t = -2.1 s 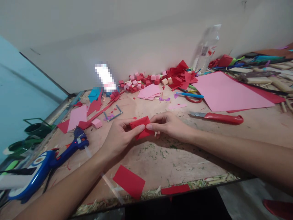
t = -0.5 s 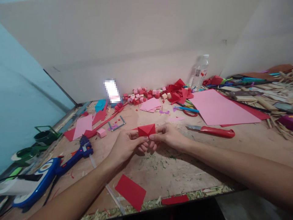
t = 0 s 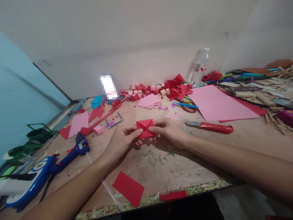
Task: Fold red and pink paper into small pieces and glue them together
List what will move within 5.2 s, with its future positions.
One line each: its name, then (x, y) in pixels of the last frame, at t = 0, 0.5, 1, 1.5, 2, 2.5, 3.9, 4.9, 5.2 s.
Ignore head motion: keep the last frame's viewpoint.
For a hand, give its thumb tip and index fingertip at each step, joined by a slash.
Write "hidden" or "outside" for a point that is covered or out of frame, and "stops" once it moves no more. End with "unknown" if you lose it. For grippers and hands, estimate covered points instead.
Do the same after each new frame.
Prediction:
left hand: (146, 130)/(146, 134) (145, 130)/(145, 130) (147, 131)/(146, 130) (144, 135)/(149, 132) (147, 130)/(147, 132) (147, 132)/(147, 135) (144, 128)/(144, 133) (150, 132)/(145, 138) (151, 134)/(146, 139)
right hand: (146, 130)/(146, 134) (148, 132)/(148, 134) (147, 136)/(146, 138) (146, 132)/(143, 133) (147, 132)/(145, 130) (146, 134)/(146, 133) (145, 134)/(145, 138) (146, 139)/(147, 142) (146, 139)/(148, 142)

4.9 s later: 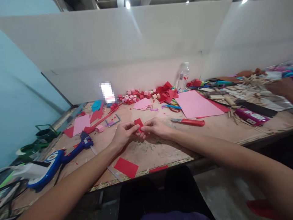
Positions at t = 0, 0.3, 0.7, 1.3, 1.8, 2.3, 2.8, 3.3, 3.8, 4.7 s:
left hand: (142, 126)/(139, 131) (143, 127)/(139, 132) (141, 126)/(138, 131) (140, 125)/(137, 129) (136, 126)/(136, 123) (138, 126)/(137, 125) (141, 129)/(137, 125) (142, 129)/(137, 124) (142, 132)/(138, 130) (143, 127)/(140, 128)
right hand: (139, 130)/(141, 134) (139, 130)/(141, 134) (138, 131)/(140, 134) (139, 131)/(138, 125) (141, 129)/(136, 122) (142, 126)/(140, 126) (141, 128)/(140, 129) (141, 128)/(140, 130) (139, 128)/(137, 129) (140, 128)/(141, 129)

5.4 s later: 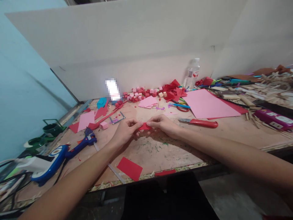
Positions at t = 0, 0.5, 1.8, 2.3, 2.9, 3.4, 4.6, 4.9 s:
small folded red paper square: (145, 126) (145, 124) (145, 121) (146, 122) (147, 120) (147, 124) (142, 114) (141, 113)
left hand: (145, 122)/(141, 128) (147, 125)/(145, 127) (144, 123)/(143, 127) (144, 123)/(143, 126) (145, 128)/(144, 122) (144, 129)/(148, 129) (140, 118)/(140, 121) (138, 117)/(139, 120)
right hand: (144, 126)/(146, 128) (143, 127)/(144, 130) (147, 123)/(147, 125) (147, 124)/(146, 126) (147, 122)/(146, 124) (146, 123)/(146, 126) (150, 114)/(149, 110) (145, 120)/(145, 118)

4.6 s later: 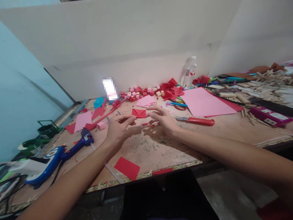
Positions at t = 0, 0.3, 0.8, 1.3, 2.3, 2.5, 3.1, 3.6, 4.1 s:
small folded red paper square: (139, 113) (138, 112) (140, 114) (142, 118) (143, 124) (144, 124) (145, 122) stops
left hand: (137, 117)/(137, 120) (135, 117)/(136, 120) (136, 117)/(136, 119) (141, 121)/(135, 113) (142, 124)/(142, 127) (141, 122)/(141, 127) (145, 125)/(144, 131) (145, 126)/(146, 131) (146, 126)/(142, 135)
right hand: (147, 114)/(146, 110) (142, 120)/(142, 117) (142, 119)/(145, 119) (141, 122)/(141, 121) (142, 125)/(140, 126) (142, 124)/(141, 127) (142, 120)/(145, 123) stops

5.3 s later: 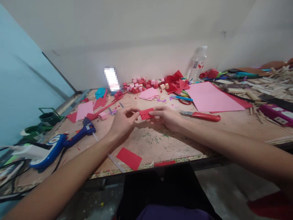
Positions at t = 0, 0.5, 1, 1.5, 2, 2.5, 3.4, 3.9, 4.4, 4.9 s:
small folded red paper square: (146, 114) (146, 115) (145, 116) (146, 118) (146, 119) (147, 120) (144, 114) (143, 117) (145, 120) (148, 113)
left hand: (141, 113)/(142, 115) (139, 113)/(139, 114) (141, 112)/(139, 118) (146, 116)/(144, 121) (146, 116)/(144, 122) (146, 118)/(143, 124) (147, 117)/(144, 111) (141, 111)/(142, 118) (144, 113)/(144, 119) (147, 123)/(147, 121)
right hand: (148, 114)/(148, 114) (147, 116)/(151, 116) (146, 117)/(151, 117) (146, 115)/(149, 118) (144, 115)/(149, 119) (147, 114)/(149, 118) (144, 115)/(147, 119) (144, 118)/(146, 120) (144, 118)/(146, 122) (146, 111)/(147, 115)

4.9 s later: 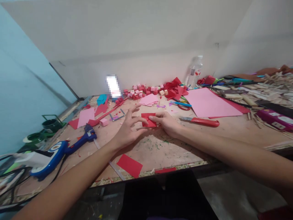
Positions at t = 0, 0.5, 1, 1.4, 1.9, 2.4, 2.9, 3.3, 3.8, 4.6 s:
small folded red paper square: (148, 120) (147, 120) (140, 113) (142, 113) (142, 114) (143, 116) (144, 116) (144, 115) (145, 114) (144, 116)
left hand: (147, 129)/(147, 127) (147, 123)/(145, 124) (144, 118)/(141, 119) (142, 118)/(142, 120) (142, 117)/(142, 119) (142, 117)/(141, 119) (143, 118)/(141, 119) (143, 118)/(141, 119) (144, 119)/(141, 120) (144, 119)/(143, 123)
right hand: (146, 118)/(147, 121) (145, 120)/(146, 124) (148, 119)/(146, 115) (147, 117)/(148, 118) (147, 118)/(147, 117) (147, 117)/(149, 118) (147, 117)/(149, 118) (148, 117)/(151, 117) (149, 115)/(153, 115) (146, 118)/(146, 118)

